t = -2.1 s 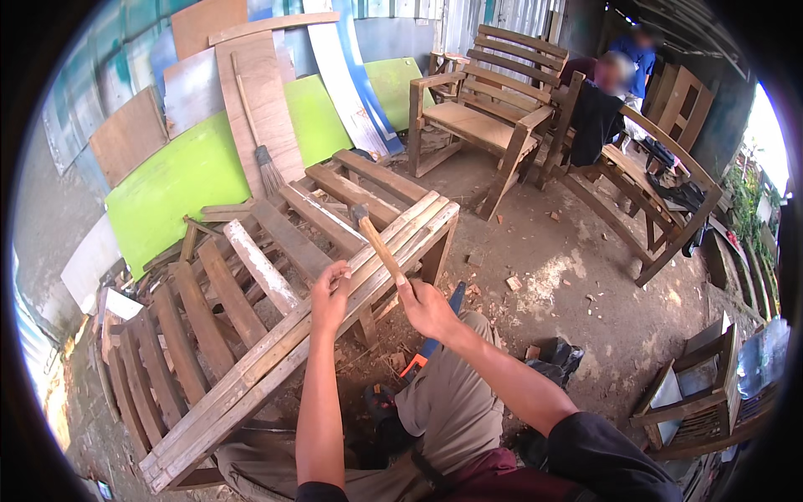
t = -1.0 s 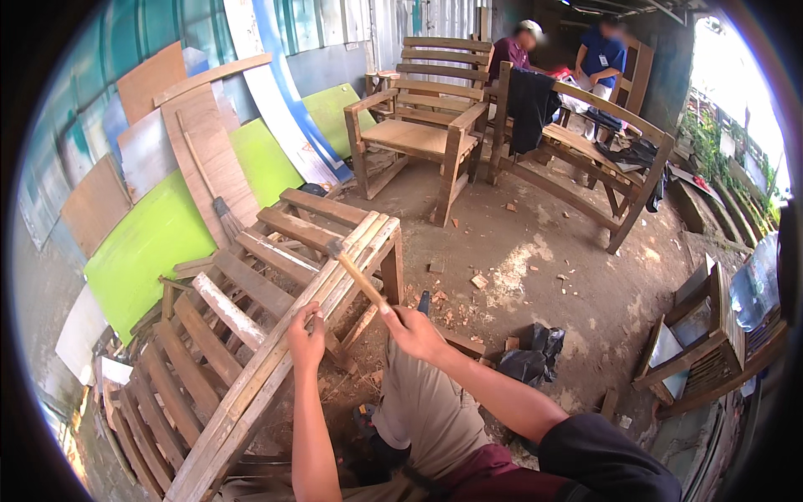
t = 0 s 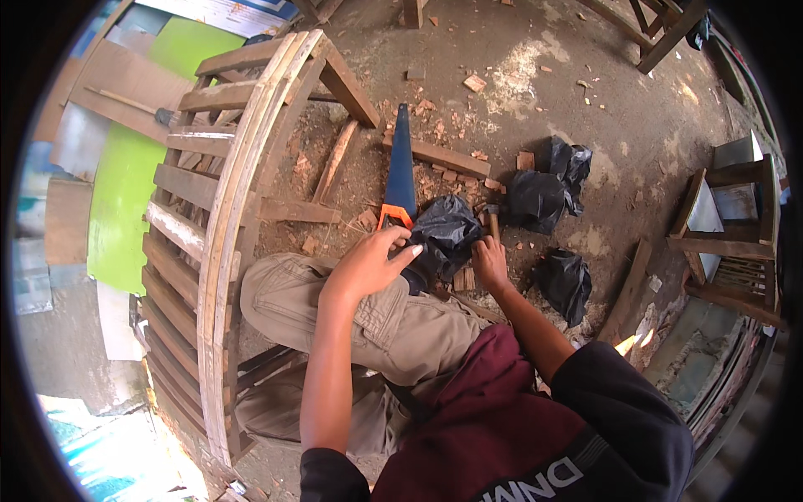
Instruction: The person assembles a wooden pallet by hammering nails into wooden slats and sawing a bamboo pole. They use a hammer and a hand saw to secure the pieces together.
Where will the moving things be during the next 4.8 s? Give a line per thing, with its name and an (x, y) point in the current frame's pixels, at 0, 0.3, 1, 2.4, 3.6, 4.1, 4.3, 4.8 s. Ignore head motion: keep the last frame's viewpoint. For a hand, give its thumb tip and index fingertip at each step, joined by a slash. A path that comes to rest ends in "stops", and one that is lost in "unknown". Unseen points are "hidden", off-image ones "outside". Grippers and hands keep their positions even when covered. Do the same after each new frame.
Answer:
claw hammer with wooden handle: (494, 226) (491, 230) (491, 230) (491, 230) (507, 212) (472, 189) (448, 158) (396, 100)
small metal nail: hidden hidden hidden (449, 221) (254, 98) (268, 83) stops
left hand: (417, 249)/(405, 237) (420, 252)/(405, 243) (409, 253)/(396, 249) (442, 226)/(449, 212) (254, 100)/(252, 98) (264, 85)/(262, 83) stops
right hand: (476, 254)/(477, 242) (475, 243)/(470, 227) (472, 245)/(474, 243) (449, 212)/(453, 210) (503, 216)/(512, 222) (468, 197)/(463, 203) (448, 165)/(438, 164) (377, 123)/(392, 97)

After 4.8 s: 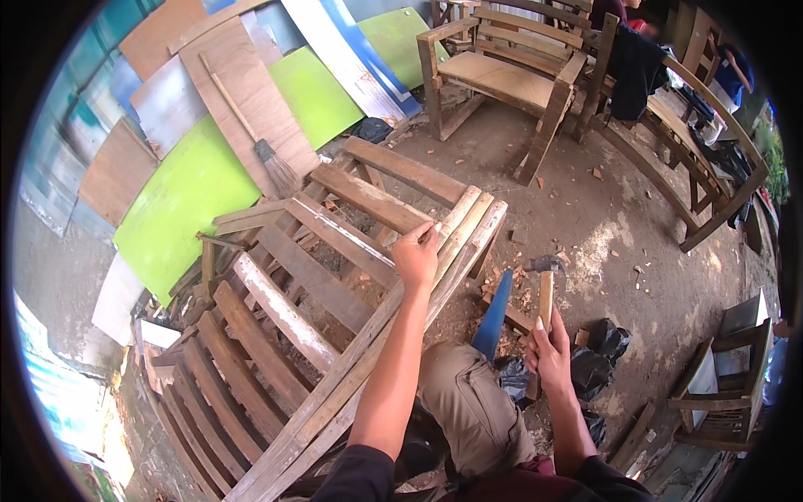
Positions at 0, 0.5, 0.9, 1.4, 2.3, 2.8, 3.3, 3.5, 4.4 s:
claw hammer with wooden handle: (546, 299) (485, 230) (467, 225) (465, 226) (464, 221) (468, 226) (463, 227) stops
left hand: (436, 226)/(431, 222) (441, 227)/(435, 220) (443, 227)/(438, 219) (440, 228)/(435, 220) (440, 234)/(440, 223) (440, 234)/(444, 221) (455, 257)/(434, 228) stops
right hand: (538, 322)/(546, 297) (490, 259)/(499, 258) (479, 248)/(490, 249) (476, 249)/(489, 255) (475, 242)/(489, 248) (480, 247)/(494, 254) (479, 249)/(489, 251) (480, 251)/(494, 258) (477, 246)/(493, 256)

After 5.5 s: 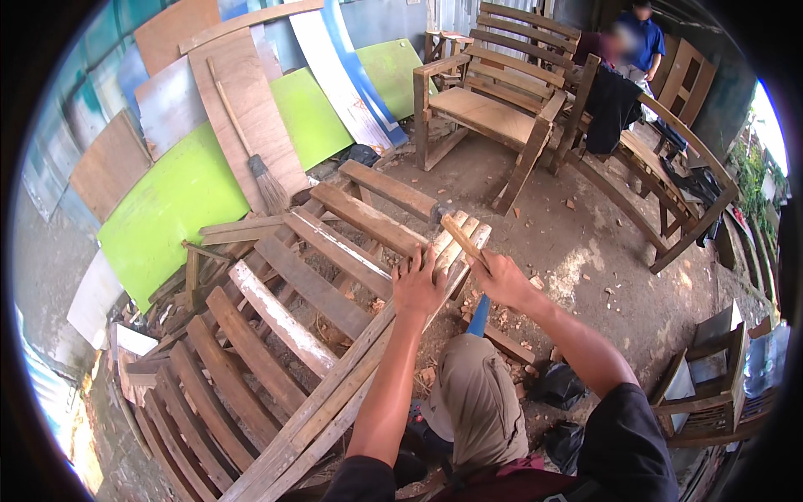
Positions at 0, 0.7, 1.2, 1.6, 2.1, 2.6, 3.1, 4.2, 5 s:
claw hammer with wooden handle: (462, 238) (457, 249) (462, 234) (463, 231) (470, 231) (460, 250) (471, 232) (498, 181) (464, 261)
left hand: (443, 271)/(428, 244) (441, 272)/(428, 244) (440, 271)/(427, 241) (442, 270)/(428, 244) (442, 271)/(429, 243) (443, 271)/(427, 244) (454, 272)/(409, 246) unknown
right hand: (471, 259)/(484, 271) (467, 262)/(480, 271) (473, 255)/(483, 270) (471, 259)/(483, 266) (475, 261)/(486, 267) (472, 271)/(482, 274) (473, 259)/(486, 267) (502, 221)/(483, 245) (479, 277)/(476, 301)

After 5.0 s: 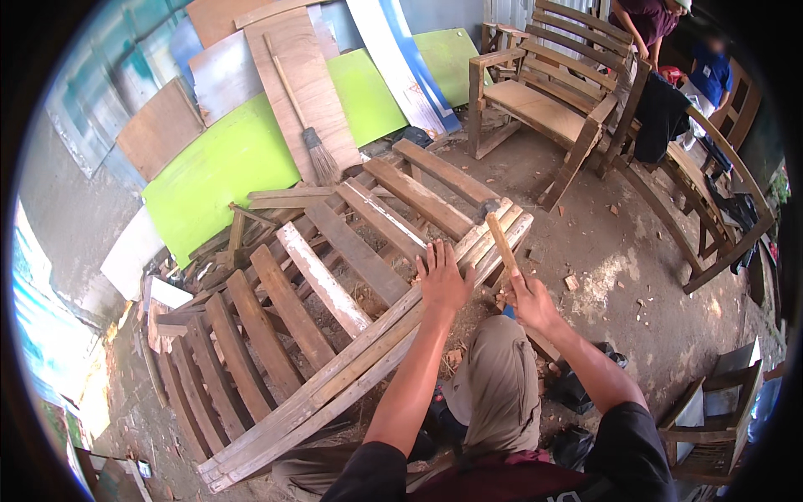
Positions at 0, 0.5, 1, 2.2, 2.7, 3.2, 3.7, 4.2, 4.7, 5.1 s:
claw hammer with wooden handle: (502, 245) (498, 245) (499, 248) (518, 199) (516, 234) (512, 186) (519, 280) (542, 392) (535, 390) (529, 390)
left hand: (469, 266)/(443, 243) (469, 265)/(443, 243) (470, 268)/(444, 245) (463, 265)/(438, 243) (461, 269)/(434, 243) (456, 270)/(429, 246) (458, 273)/(432, 249) (556, 354)/(553, 338) (520, 387)/(513, 374) (502, 398)/(491, 389)
right hand: (514, 262)/(509, 285) (513, 259)/(512, 279) (516, 263)/(512, 282) (540, 246)/(531, 272) (528, 263)/(522, 291) (536, 231)/(529, 267) (520, 315)/(512, 334) (532, 407)/(538, 414) (517, 406)/(522, 397) (508, 406)/(517, 394)

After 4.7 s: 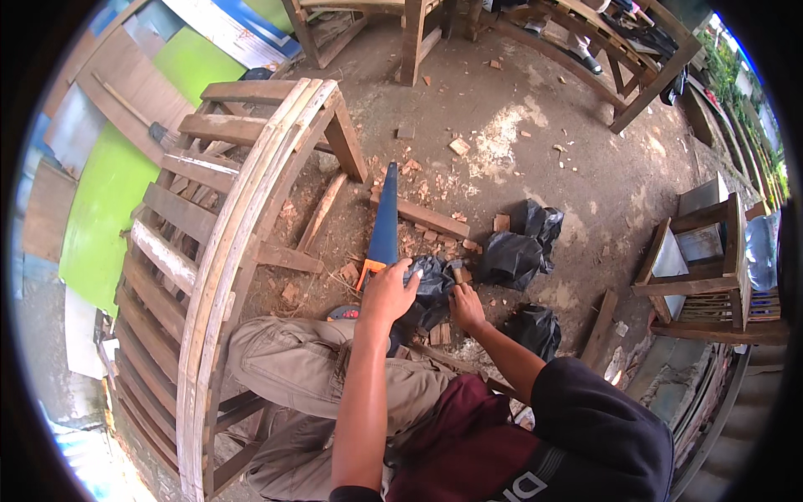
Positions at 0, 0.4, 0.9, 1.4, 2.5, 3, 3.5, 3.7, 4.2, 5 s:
claw hammer with wooden handle: (459, 277) (457, 279) (459, 279) (459, 279) (466, 275) (466, 269) (326, 143) (228, 176) (165, 314) (173, 287)
small metal nail: hidden hidden hidden (452, 293) (432, 260) (406, 259) (221, 333) (200, 387) (178, 375) (183, 362)
left hand: (417, 281)/(406, 267) (408, 300)/(395, 293) (414, 305)/(400, 297) (416, 303)/(405, 295) (427, 263)/(429, 262) (405, 263)/(400, 259) (223, 337)/(221, 334) (203, 388)/(201, 386) (180, 378)/(177, 374) (182, 366)/(181, 365)
right hand: (448, 302)/(452, 290) (443, 305)/(449, 288) (450, 298)/(453, 293) (451, 293)/(455, 293) (452, 279)/(463, 276) (460, 285)/(470, 287) (323, 195)/(331, 189) (233, 240)/(240, 232) (187, 337)/(190, 327) (186, 325)/(192, 321)

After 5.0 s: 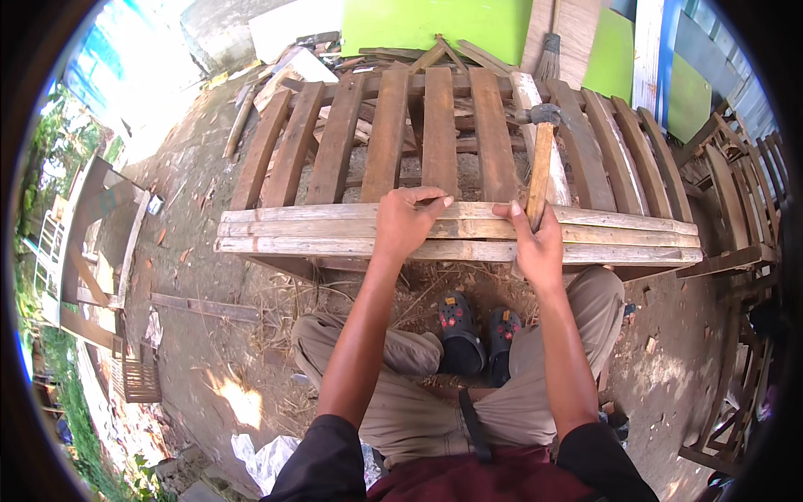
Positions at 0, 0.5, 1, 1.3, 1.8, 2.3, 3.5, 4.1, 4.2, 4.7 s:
claw hammer with wooden handle: (540, 173) (507, 210) (501, 218) (488, 220) (489, 223) (489, 226) (486, 215) (485, 214) (498, 199) (493, 209)
right hand: (516, 204)/(513, 205) (497, 253)/(499, 257) (490, 260)/(491, 268) (489, 262)/(494, 267) unknown

